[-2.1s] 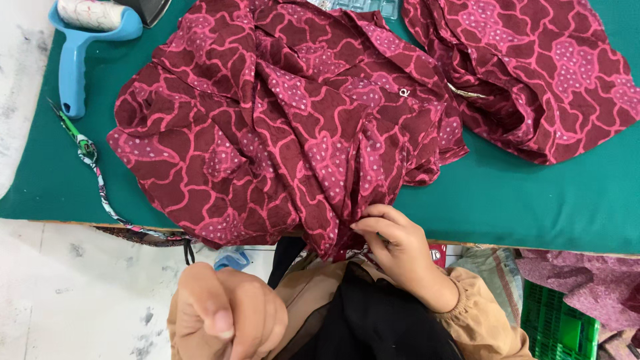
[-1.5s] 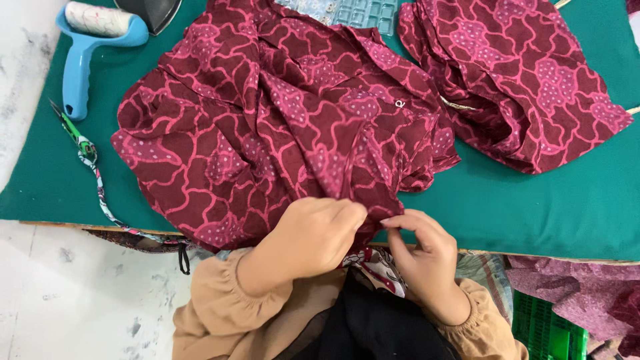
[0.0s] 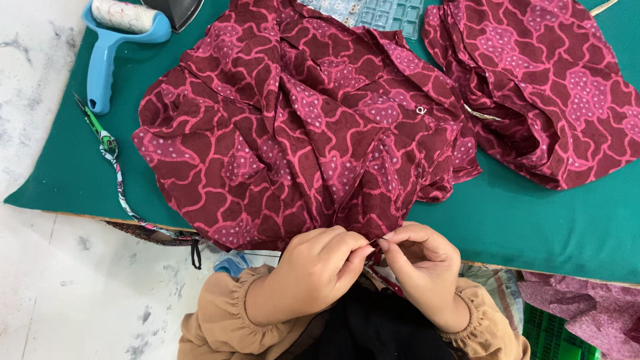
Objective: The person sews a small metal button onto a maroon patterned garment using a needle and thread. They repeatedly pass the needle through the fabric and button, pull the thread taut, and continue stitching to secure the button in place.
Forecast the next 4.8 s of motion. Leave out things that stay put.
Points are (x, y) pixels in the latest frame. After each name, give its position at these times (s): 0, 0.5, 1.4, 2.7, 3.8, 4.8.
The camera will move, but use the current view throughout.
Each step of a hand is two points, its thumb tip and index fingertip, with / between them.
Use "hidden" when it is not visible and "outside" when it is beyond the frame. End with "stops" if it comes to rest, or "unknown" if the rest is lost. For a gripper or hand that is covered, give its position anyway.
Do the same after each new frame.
left hand: (367, 252)/(361, 245) (367, 252)/(363, 245) (367, 248)/(360, 242) (355, 246)/(347, 240) (370, 247)/(360, 245) (340, 242)/(354, 228)

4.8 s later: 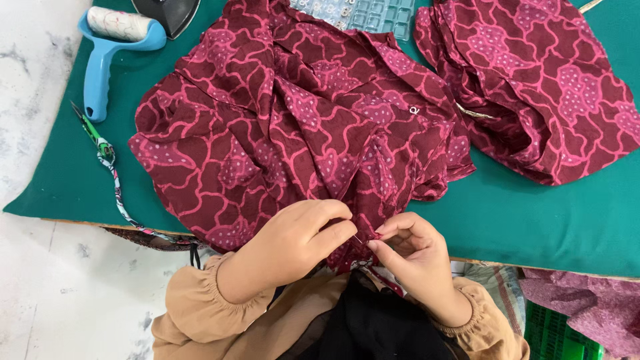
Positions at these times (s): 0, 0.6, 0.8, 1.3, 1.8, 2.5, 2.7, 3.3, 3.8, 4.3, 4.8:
sewing needle with thread: (359, 239) (341, 294) (337, 285) (288, 309) (218, 345) (301, 252) hidden hidden hidden hidden hidden
left hand: (337, 242)/(351, 228) (326, 284)/(340, 286) (322, 282)/(332, 284) (246, 321)/(243, 320) (162, 353)/outside (250, 269)/(243, 270) (317, 264)/(321, 265) (376, 229)/(381, 222) (371, 232)/(381, 224) (374, 253)/(383, 249) (367, 249)/(376, 242)
right hand: (374, 246)/(383, 232) (375, 240)/(383, 229) (373, 240)/(375, 230) (370, 237)/(373, 226) (372, 240)/(376, 226) (382, 226)/(388, 211) (402, 235)/(419, 214) (393, 239)/(396, 253) (400, 208)/(397, 203) (395, 211)/(393, 207) (398, 233)/(398, 226)

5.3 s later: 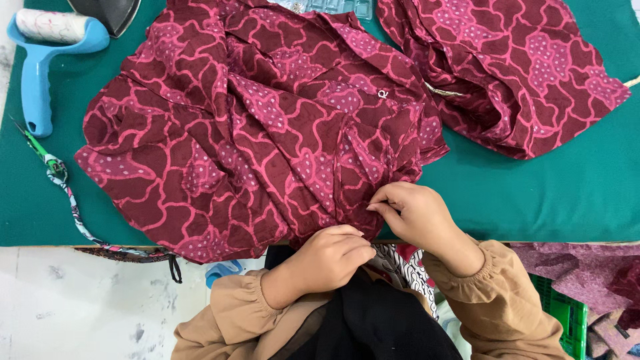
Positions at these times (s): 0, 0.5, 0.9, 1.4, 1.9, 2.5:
left hand: (360, 259)/(370, 253) (362, 253)/(368, 250) (362, 253)/(367, 250) (360, 253)/(367, 248) (341, 277)/(342, 277) (287, 286)/(291, 289)
right hand: (374, 207)/(373, 204) (384, 217)/(392, 203) (381, 216)/(387, 201) (376, 214)/(375, 209) (374, 214)/(373, 209) (405, 200)/(404, 190)

